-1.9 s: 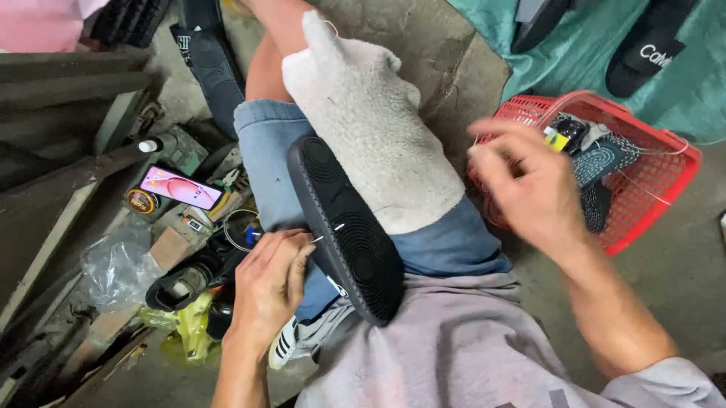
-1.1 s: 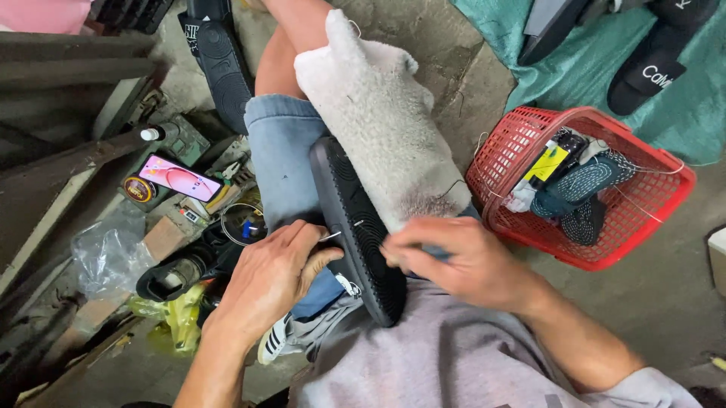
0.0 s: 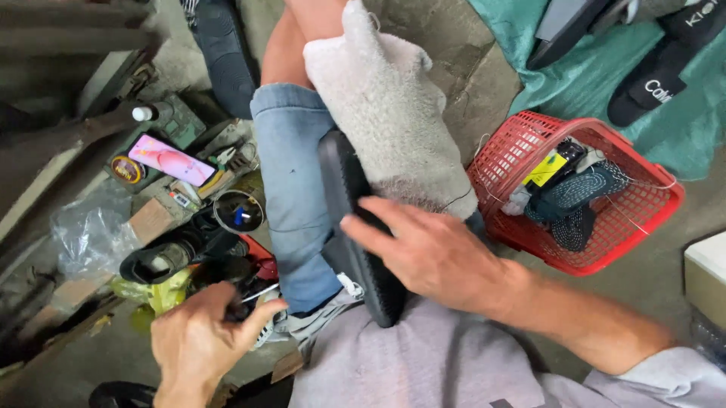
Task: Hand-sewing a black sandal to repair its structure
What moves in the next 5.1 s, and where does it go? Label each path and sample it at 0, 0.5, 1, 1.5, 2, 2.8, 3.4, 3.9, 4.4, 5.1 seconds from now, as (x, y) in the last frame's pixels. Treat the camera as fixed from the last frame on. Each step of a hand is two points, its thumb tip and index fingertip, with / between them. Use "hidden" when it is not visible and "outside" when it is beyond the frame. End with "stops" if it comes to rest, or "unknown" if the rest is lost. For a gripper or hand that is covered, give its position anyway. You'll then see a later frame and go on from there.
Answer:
black slide sandal: (360, 227) (363, 232) (359, 235) (363, 234) (363, 238) (365, 229) (362, 224) (359, 215) (361, 210) (360, 209)
sewing awl: (240, 303) (279, 265) (290, 244) (278, 363) (324, 389) (324, 284) (328, 266) (336, 261) (340, 255) (338, 250)
black thread: (454, 202) (407, 264) (337, 230) (356, 282) (372, 328) (454, 241) (454, 241) hidden hidden hidden
left hand: (282, 303)/(228, 324) (302, 267)/(287, 287) (314, 238)/(315, 222) (318, 366)/(320, 362) (361, 380)/(366, 368) (306, 314)/(326, 280) (303, 301)/(330, 264) (304, 308)/(345, 249) (328, 293)/(362, 238) (336, 258)/(366, 230)
right hand: (388, 234)/(349, 221) (432, 273)/(423, 267) (379, 326)/(375, 254) (408, 253)/(390, 240) (494, 299)/(478, 295) (361, 301)/(389, 236) (361, 290)/(387, 234) (362, 282)/(388, 231) stops

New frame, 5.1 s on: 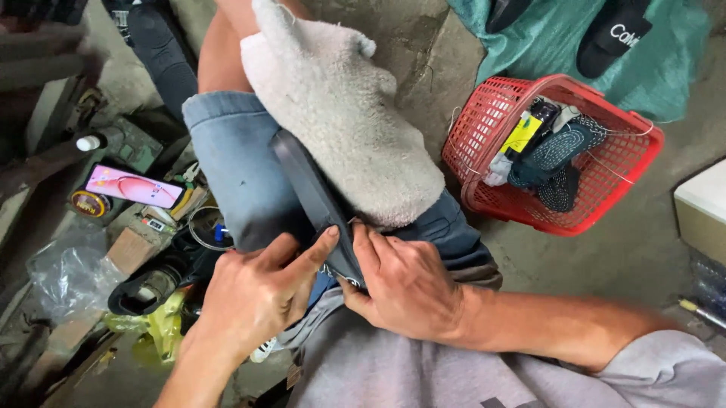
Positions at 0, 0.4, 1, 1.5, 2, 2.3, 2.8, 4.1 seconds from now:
black slide sandal: (322, 210) (317, 244) (328, 235) (331, 226) (320, 226) (322, 225) (322, 232) (322, 232)
sewing awl: (306, 255) (267, 268) (287, 262) (296, 249) (240, 300) (235, 306) (244, 278) (274, 304)
black thread: hidden (353, 241) (350, 251) (430, 193) (296, 253) (293, 266) (269, 233) (322, 243)
left hand: (306, 264)/(332, 231) (269, 271)/(272, 265) (307, 264)/(289, 265) (322, 262)/(291, 262) (289, 293)/(236, 319) (277, 295)/(238, 310) (272, 259)/(277, 243) (305, 295)/(289, 280)
right hand: (339, 279)/(354, 222) (410, 220)/(407, 214) (379, 274)/(371, 270) (354, 244)/(337, 227) (355, 239)/(309, 227) (380, 255)/(364, 247) (403, 342)/(393, 348) (431, 232)/(427, 236)

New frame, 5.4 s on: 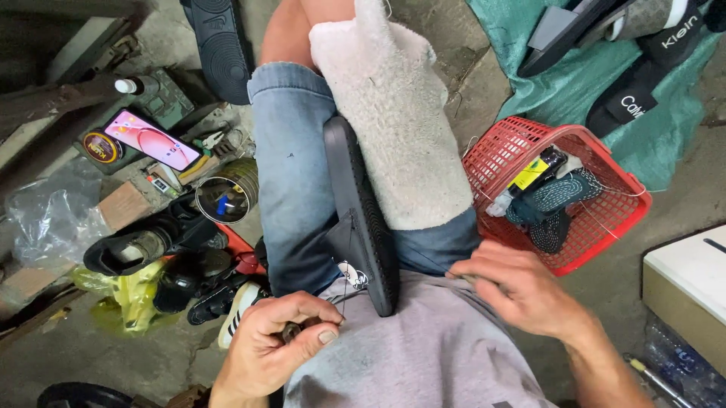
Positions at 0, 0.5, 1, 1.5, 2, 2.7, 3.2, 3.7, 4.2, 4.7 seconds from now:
black slide sandal: (362, 216) (358, 218) (359, 220) (361, 214) (361, 210) (355, 208) (355, 206) (354, 202) (353, 201) (354, 219)
sewing awl: (295, 330) (319, 340) (305, 333) (332, 267) (330, 259) (330, 253) (327, 252) (329, 247) (324, 241) (313, 243)
black thread: (345, 289) (364, 300) hidden hidden hidden hidden hidden hidden hidden (423, 180)
left hand: (333, 332)/(337, 323) (360, 333)/(364, 325) (334, 324)/(336, 292) (305, 303)/(337, 258) (300, 300)/(334, 252) (306, 297)/(338, 249) (307, 279)/(348, 237) (312, 261)/(353, 234) (330, 252)/(343, 224) (315, 246)/(313, 249)
right hand: (472, 278)/(451, 274) (398, 248)/(380, 225) (378, 292)/(392, 234) (360, 285)/(389, 230) (361, 283)/(389, 230) (358, 281)/(383, 227) (364, 283)/(381, 231) (366, 280)/(385, 226) (355, 297)/(380, 230) (477, 146)/(465, 150)

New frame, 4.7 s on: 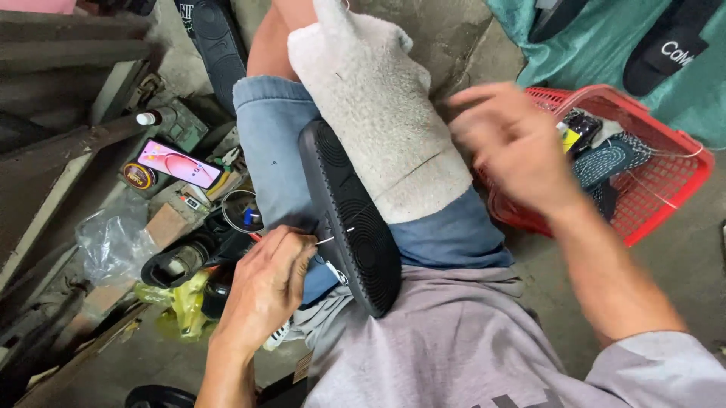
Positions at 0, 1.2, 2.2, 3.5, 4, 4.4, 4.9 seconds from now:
black slide sandal: (349, 218) (354, 216) (350, 214) (355, 214) (350, 205) stops
sewing awl: (309, 246) (318, 245) (279, 268) (265, 268) (324, 229) (297, 284) (317, 245)
black thread: (414, 170) hidden (321, 235) (370, 245) (370, 209) (369, 216) (368, 225)
left hand: (311, 249)/(310, 252) (345, 253)/(306, 254) (279, 284)/(270, 263) (271, 271)/(283, 254) (334, 228)/(337, 217) (316, 261)/(298, 296) (323, 234)/(324, 234)
right hand: (466, 127)/(453, 133) (400, 242)/(341, 223) (347, 255)/(339, 225) (445, 286)/(422, 294) (356, 288)/(368, 200) (360, 283)/(367, 203) (364, 284)/(368, 221)

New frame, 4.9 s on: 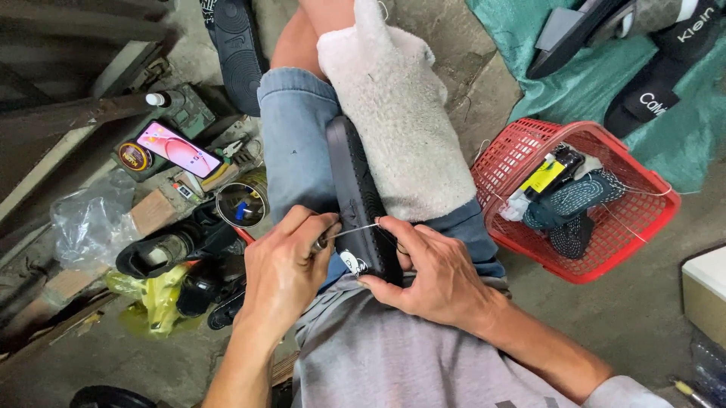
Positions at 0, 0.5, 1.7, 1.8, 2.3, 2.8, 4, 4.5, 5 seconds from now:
black slide sandal: (362, 204) (364, 211) (364, 211) (366, 210) (365, 205) (361, 206) (362, 201) (365, 194) (353, 233)
sewing awl: (327, 238) (285, 323) (287, 292) (312, 278) (323, 261) (320, 262) (332, 249) (336, 240) (306, 253)
black thread: (378, 223) (351, 248) hidden hidden (447, 226) hidden hidden hidden hidden
left hand: (333, 228)/(335, 228) (324, 326)/(324, 328) (292, 304)/(304, 273) (311, 306)/(321, 260) (301, 287)/(333, 251) (285, 299)/(330, 255) (315, 267)/(357, 233) (326, 247)/(365, 226) (309, 257)/(311, 255)
right hand: (366, 280)/(377, 221) (420, 253)/(441, 264) (374, 302)/(406, 227) (359, 287)/(391, 228) (360, 276)/(391, 229) (354, 279)/(388, 229) (365, 274)/(389, 228) (363, 270)/(393, 225) (397, 256)/(396, 229)

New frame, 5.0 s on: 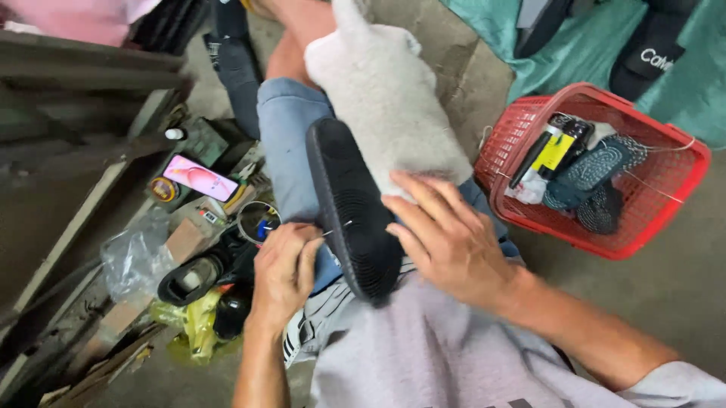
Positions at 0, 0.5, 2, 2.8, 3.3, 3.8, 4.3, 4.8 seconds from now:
black slide sandal: (353, 212) (356, 263) (362, 206) (361, 193) (346, 207) (363, 201) stops
sewing awl: (314, 238) (322, 318) (334, 238) (342, 234) (316, 245) (234, 298) (287, 262) (312, 217)
black thread: hidden hidden (383, 207) (379, 206) (368, 223) (313, 236) (335, 220) (343, 201)
left hand: (316, 241)/(320, 241) (318, 326)/(325, 312) (353, 247)/(330, 243) (359, 248)/(335, 239) (339, 255)/(314, 246) (275, 293)/(229, 305) (310, 258)/(297, 280) (333, 209)/(334, 208)
right hand: (393, 223)/(389, 198) (412, 318)/(402, 268) (403, 220)/(384, 203) (405, 240)/(376, 210) (393, 225)/(390, 226) (401, 208)/(384, 186) (525, 210)/(502, 202) (371, 258)/(376, 185)

